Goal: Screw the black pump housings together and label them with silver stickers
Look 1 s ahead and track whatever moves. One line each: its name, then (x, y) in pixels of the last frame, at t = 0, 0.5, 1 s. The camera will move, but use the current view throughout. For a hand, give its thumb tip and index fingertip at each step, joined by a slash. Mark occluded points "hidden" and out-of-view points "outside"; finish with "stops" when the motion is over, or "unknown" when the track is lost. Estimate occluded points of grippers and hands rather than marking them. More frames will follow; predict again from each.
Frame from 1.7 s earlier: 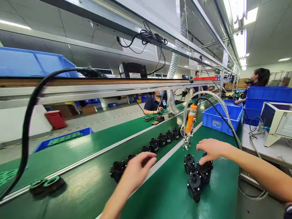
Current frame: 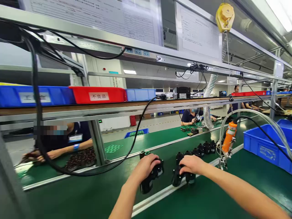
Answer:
pair of black pump housings: (151, 176) (152, 175) (158, 173)
pair of black pump housings: (184, 176) (174, 163) (174, 162)
left hand: (160, 161)/(161, 163) (159, 162)/(160, 162) (160, 175)/(161, 158)
right hand: (180, 175)/(181, 166) (169, 161)/(170, 157) (169, 163)/(170, 155)

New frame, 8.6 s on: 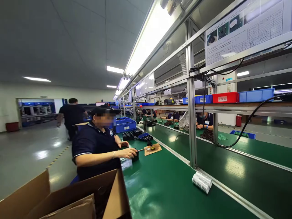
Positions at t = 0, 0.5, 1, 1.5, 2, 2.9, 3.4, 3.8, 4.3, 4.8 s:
black pump housing: (135, 156) (150, 175) outside outside outside outside outside outside outside outside

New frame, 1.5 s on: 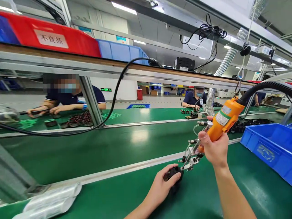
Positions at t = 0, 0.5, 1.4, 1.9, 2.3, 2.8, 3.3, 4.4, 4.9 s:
orange electric screwdriver: (220, 123) (207, 120) (203, 124) (218, 126) (206, 126) (192, 130) (254, 133) hidden hidden
black pump housing: (173, 178) (172, 176) (174, 177) (180, 182) (179, 183) (178, 182) (180, 182) hidden hidden
left hand: (181, 172)/(179, 167) (182, 173)/(181, 167) (180, 179)/(180, 167) (191, 199)/(187, 167) (193, 198)/(189, 169) (195, 197)/(190, 166) (188, 191)/(177, 167) unknown
right hand: (197, 130)/(206, 118) (187, 129)/(197, 118) (184, 131)/(195, 125) (191, 137)/(203, 122) (182, 135)/(195, 122) (167, 145)/(181, 136) (214, 132)/(229, 126) unknown

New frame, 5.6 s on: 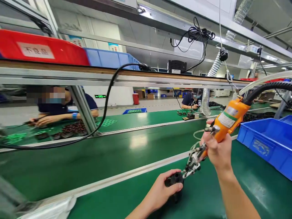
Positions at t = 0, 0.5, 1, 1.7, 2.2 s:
orange electric screwdriver: (224, 123) (206, 124) (195, 128) (227, 125) (200, 129)
black pump housing: (175, 184) (175, 184) (174, 184) (181, 187) (178, 187)
left hand: (182, 185)/(182, 172) (184, 184)/(185, 178) (184, 184)/(185, 180) (190, 208)/(188, 173) (193, 205)/(190, 167)
right hand: (201, 134)/(209, 123) (184, 138)/(193, 127) (176, 139)/(186, 135) (206, 140)/(210, 127) (176, 145)/(188, 132)

